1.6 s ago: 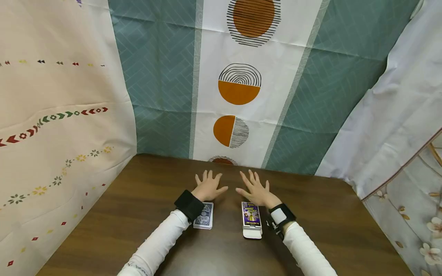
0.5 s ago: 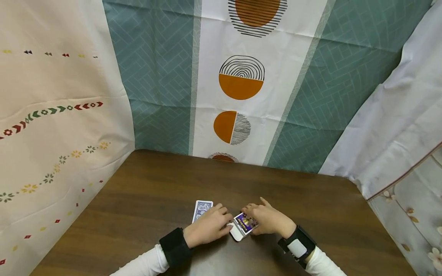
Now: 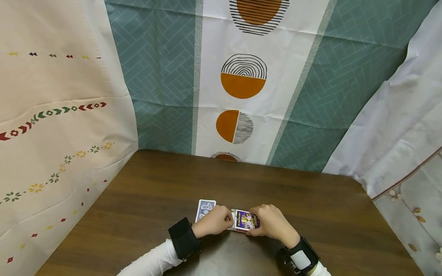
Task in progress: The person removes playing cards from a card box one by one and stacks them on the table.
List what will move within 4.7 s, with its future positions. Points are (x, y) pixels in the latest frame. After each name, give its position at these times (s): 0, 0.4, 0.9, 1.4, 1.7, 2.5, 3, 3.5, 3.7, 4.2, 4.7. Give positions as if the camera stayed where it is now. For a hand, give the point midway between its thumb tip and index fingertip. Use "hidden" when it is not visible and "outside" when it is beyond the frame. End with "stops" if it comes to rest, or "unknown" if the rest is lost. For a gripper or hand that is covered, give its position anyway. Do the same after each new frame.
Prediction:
purple card box: (246, 220) (251, 207) (248, 199) (254, 197) (255, 194) (260, 191) (257, 193) (256, 193) stops
blue-backed playing card: hidden hidden (233, 194) (231, 191) (217, 183) (202, 206) (203, 209) (206, 214) (206, 214) (212, 220) (212, 218)
left hand: (229, 225) (234, 210) (232, 199) (223, 192) (207, 178) (194, 195) (198, 198) (198, 198) (197, 197) (214, 221) (212, 221)
right hand: (247, 224) (250, 210) (248, 202) (252, 200) (254, 198) (258, 195) (257, 196) (256, 197) (255, 197) stops

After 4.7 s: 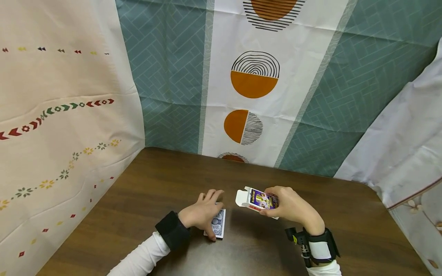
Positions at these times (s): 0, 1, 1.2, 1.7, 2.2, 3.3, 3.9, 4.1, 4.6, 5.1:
blue-backed playing card: hidden hidden hidden hidden (238, 197) (206, 207) (210, 211) (210, 213) (211, 214) (211, 221)
left hand: (218, 224) (231, 200) (238, 201) (239, 205) (231, 198) (197, 193) (202, 197) stops

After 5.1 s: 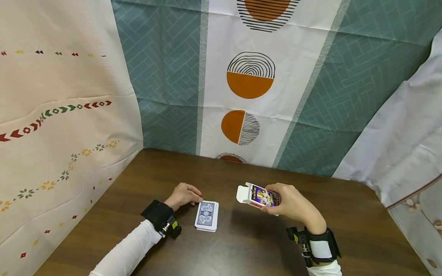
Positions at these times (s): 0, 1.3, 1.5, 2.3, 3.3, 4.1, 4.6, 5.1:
purple card box: (264, 197) (257, 203) (256, 204) (258, 202) (259, 200) stops
blue-backed playing card: hidden hidden hidden (230, 194) (201, 205) (204, 212) (204, 214) (205, 215)
left hand: (199, 199) (240, 203) (239, 206) (221, 199) (193, 193) (198, 199) (198, 200) (197, 202)
right hand: (262, 201) (256, 207) (254, 207) (257, 205) (259, 204) stops

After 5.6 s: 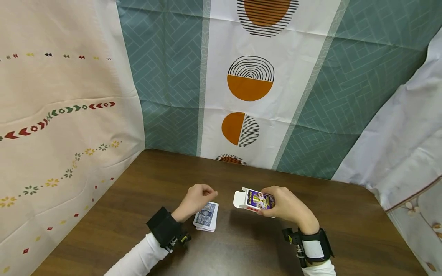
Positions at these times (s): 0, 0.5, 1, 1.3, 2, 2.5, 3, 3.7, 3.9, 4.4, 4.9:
blue-backed playing card: hidden hidden hidden hidden (237, 199) (237, 197) (228, 189) (204, 199) (202, 206) (204, 211) (204, 213)
left hand: (214, 196) (238, 202) (238, 205) (237, 205) (234, 202) (234, 202) (213, 188) (198, 188) (197, 193) (199, 198) (199, 199)

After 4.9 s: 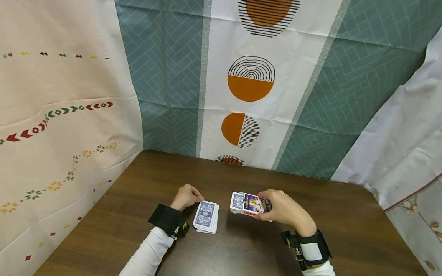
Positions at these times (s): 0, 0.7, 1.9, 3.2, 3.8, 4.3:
blue-backed playing card: (238, 201) (235, 203) (233, 201) (204, 196) (204, 210) (205, 213)
left hand: (199, 200) (229, 203) (229, 203) (196, 190) (196, 198) (198, 201)

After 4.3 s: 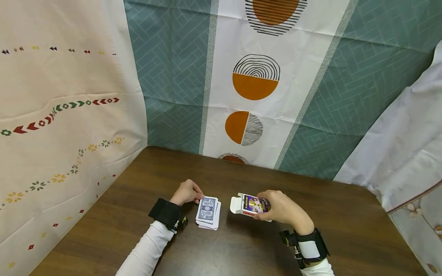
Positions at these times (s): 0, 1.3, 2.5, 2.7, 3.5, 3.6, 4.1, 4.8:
blue-backed playing card: hidden hidden (237, 202) (237, 202) (235, 198) (234, 197) (233, 192) (232, 190)
left hand: (201, 198) (204, 199) (235, 207) (235, 205) (231, 204) (229, 202) (222, 194) (218, 190)

